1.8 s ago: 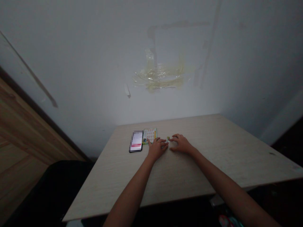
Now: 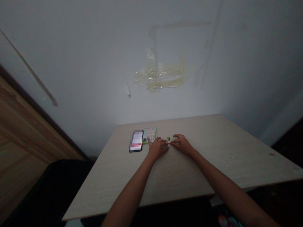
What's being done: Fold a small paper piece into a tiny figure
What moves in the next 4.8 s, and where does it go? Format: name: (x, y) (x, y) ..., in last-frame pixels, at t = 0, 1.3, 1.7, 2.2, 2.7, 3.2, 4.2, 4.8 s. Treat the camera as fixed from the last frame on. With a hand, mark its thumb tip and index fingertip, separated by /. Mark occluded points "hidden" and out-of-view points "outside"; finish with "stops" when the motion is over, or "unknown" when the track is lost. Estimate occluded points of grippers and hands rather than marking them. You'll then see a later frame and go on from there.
right hand: (172, 144)/(171, 143) (172, 140)/(170, 137) (171, 142)/(170, 141) (170, 143)/(170, 141) (170, 147)/(170, 141) (171, 150)/(170, 141) (173, 144)/(171, 144) (172, 140)/(170, 139)

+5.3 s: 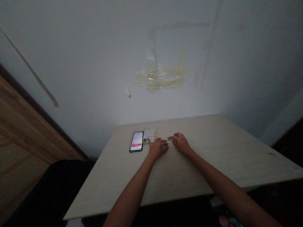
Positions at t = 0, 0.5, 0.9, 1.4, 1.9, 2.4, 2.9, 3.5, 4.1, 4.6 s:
right hand: (172, 140)/(170, 137) (172, 141)/(171, 139) (171, 141)/(171, 140) (172, 144)/(171, 140) (172, 149)/(170, 140) (173, 145)/(171, 145) (173, 141)/(171, 140) (173, 139)/(170, 137) (172, 143)/(170, 137) (172, 143)/(171, 137)

